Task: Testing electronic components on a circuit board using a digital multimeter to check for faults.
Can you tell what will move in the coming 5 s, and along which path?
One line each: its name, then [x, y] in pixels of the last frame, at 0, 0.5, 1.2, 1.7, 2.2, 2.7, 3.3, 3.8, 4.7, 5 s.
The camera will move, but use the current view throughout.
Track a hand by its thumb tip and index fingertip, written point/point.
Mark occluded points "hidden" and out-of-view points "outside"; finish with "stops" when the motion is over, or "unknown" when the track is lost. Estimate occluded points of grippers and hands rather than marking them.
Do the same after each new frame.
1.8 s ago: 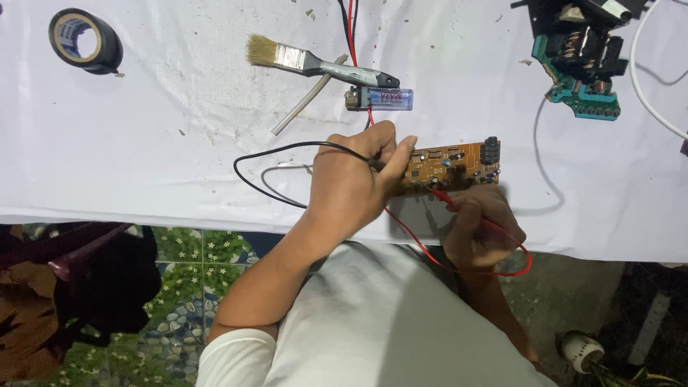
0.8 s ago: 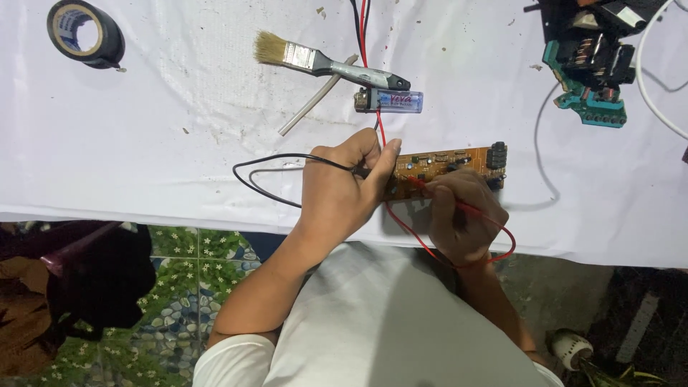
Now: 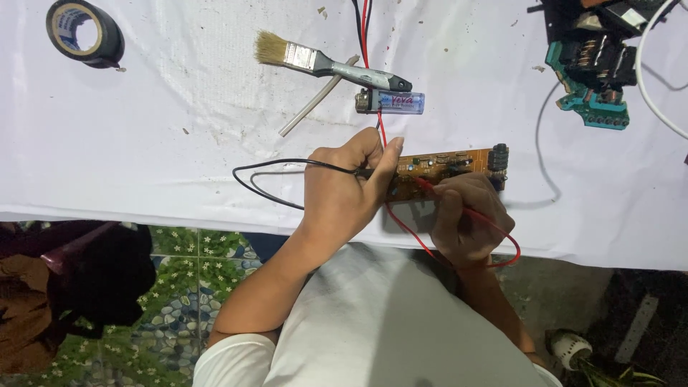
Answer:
black multimeter probe: [370, 174] [373, 175] [374, 174] [374, 175] [373, 175] [364, 184] [371, 190] [367, 191] [362, 190] [357, 193]
left hand: [394, 139]/[372, 177] [399, 142]/[376, 177] [399, 140]/[377, 176] [399, 144]/[376, 178] [398, 144]/[375, 179] [390, 148]/[365, 185] [398, 153]/[371, 191] [391, 154]/[367, 193] [386, 153]/[365, 194] [384, 156]/[361, 198]
right hand: [452, 189]/[438, 192] [450, 189]/[435, 191] [450, 189]/[434, 197] [445, 192]/[433, 197] [449, 190]/[433, 196] [445, 198]/[433, 197] [435, 195]/[426, 198] [432, 196]/[422, 198] [440, 195]/[428, 198] [439, 197]/[429, 198]

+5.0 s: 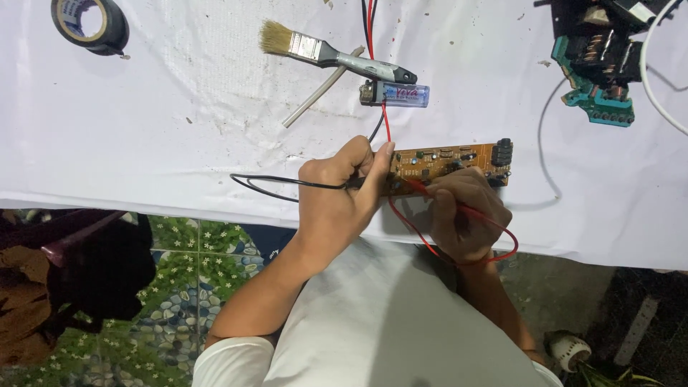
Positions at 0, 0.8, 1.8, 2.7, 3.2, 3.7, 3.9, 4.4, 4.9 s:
red multimeter probe: [437, 196] [437, 195] [430, 182] stops
black multimeter probe: [360, 184] [348, 190] [358, 164] [351, 164] stops
left hand: [387, 146]/[364, 189] [373, 149]/[352, 196] [382, 127]/[358, 170] [378, 125]/[355, 169] [375, 123]/[354, 165] stops
right hand: [442, 189]/[432, 191] [442, 188]/[430, 187] [434, 169]/[420, 175] [440, 166]/[423, 172] [437, 166]/[422, 173] stops

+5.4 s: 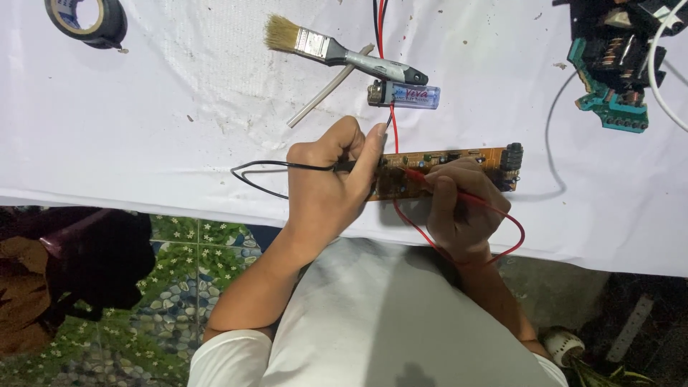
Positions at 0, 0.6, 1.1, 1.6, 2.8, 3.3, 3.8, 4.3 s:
red multimeter probe: [439, 186] [439, 184] [441, 185] [443, 205] [422, 236] [422, 243] stops
black multimeter probe: [350, 166] [358, 164] [352, 165] [334, 195] [335, 207] [335, 213] stops
left hand: [377, 125]/[358, 169] [386, 126]/[365, 167] [381, 125]/[361, 169] [367, 157]/[347, 200] [368, 176]/[354, 215] [365, 182]/[351, 219] stops
right hand: [445, 175]/[429, 179] [444, 174]/[430, 177] [446, 175]/[430, 177] [452, 199]/[435, 196] [416, 227]/[404, 225] [416, 236]/[406, 238] stops

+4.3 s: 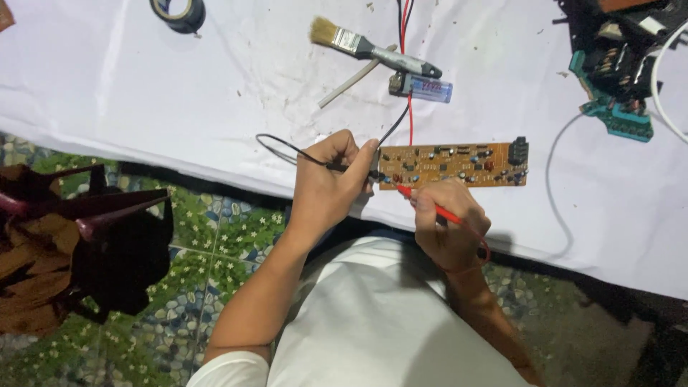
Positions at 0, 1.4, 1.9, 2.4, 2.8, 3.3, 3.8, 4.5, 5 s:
red multimeter probe: [430, 204] [418, 199] [420, 199] [408, 185] [415, 186] [413, 188] [413, 187] [417, 169] [418, 169]
black multimeter probe: [348, 170] [340, 165] [330, 163] [330, 161] [331, 158] [333, 159] [333, 159] [333, 146] [334, 147]
left hand: [377, 144]/[364, 177] [370, 139]/[358, 170] [357, 137]/[347, 170] [353, 134]/[344, 168] [355, 130]/[346, 165] [357, 131]/[348, 165] [357, 129]/[347, 164] [356, 114]/[349, 150] [357, 117]/[349, 150]
right hand: [425, 195]/[415, 201] [412, 194]/[404, 193] [417, 191]/[411, 193] [405, 175]/[397, 181] [418, 177]/[407, 183] [415, 178]/[406, 183] [413, 179]/[404, 186] [411, 155]/[405, 166] [414, 157]/[409, 166]

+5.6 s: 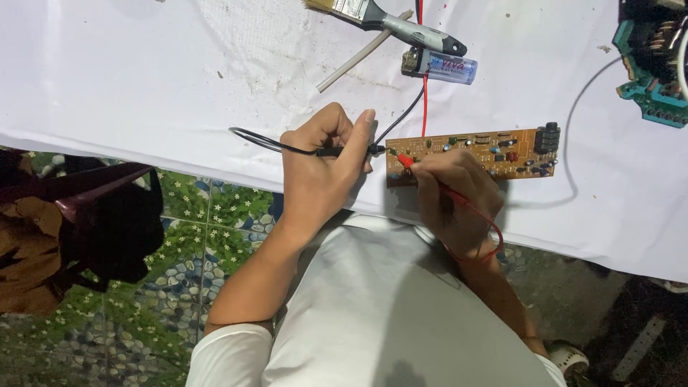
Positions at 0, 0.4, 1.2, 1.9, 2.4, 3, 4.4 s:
red multimeter probe: [430, 180] [479, 185] [526, 189] [522, 182] [521, 181] [518, 181] [523, 180]
black multimeter probe: [344, 152] [342, 156] [416, 164] [442, 163] [429, 156] [436, 161] [435, 156]
left hand: [372, 116]/[362, 155] [370, 118]/[360, 158] [457, 127]/[427, 168] [476, 131]/[442, 170] [475, 137]/[444, 167] [474, 135]/[444, 171] [472, 129]/[441, 169]
right hand: [421, 168]/[411, 168] [487, 176]/[466, 173] [544, 178]/[512, 180] [533, 174]/[506, 177] [533, 176]/[509, 177] [529, 169]/[507, 174] [537, 173]/[516, 173]

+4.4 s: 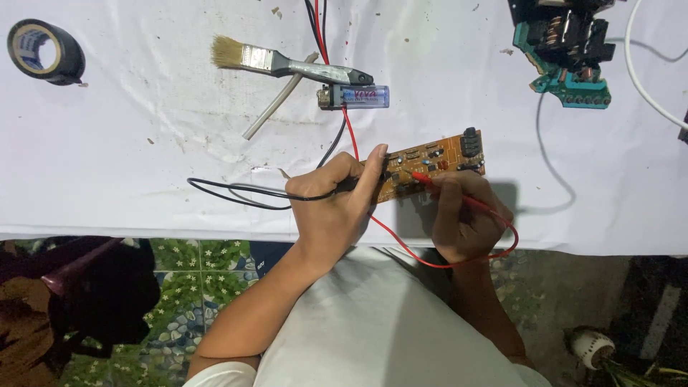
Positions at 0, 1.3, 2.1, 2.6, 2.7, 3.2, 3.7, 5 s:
black multimeter probe: [354, 184] [352, 181] [351, 178] [360, 176] [356, 173] [362, 175] [363, 176] [363, 171]
left hand: [381, 153]/[363, 195] [378, 146]/[361, 192] [378, 141]/[362, 184] [384, 139]/[361, 187] [380, 137]/[360, 186] [383, 137]/[359, 188] stops
right hand: [457, 182]/[440, 184] [456, 175]/[437, 178] [451, 180]/[437, 177] [446, 177]/[434, 177] [446, 176]/[433, 177] [450, 177]/[433, 178] [442, 174]/[430, 176] [450, 172]/[433, 174]

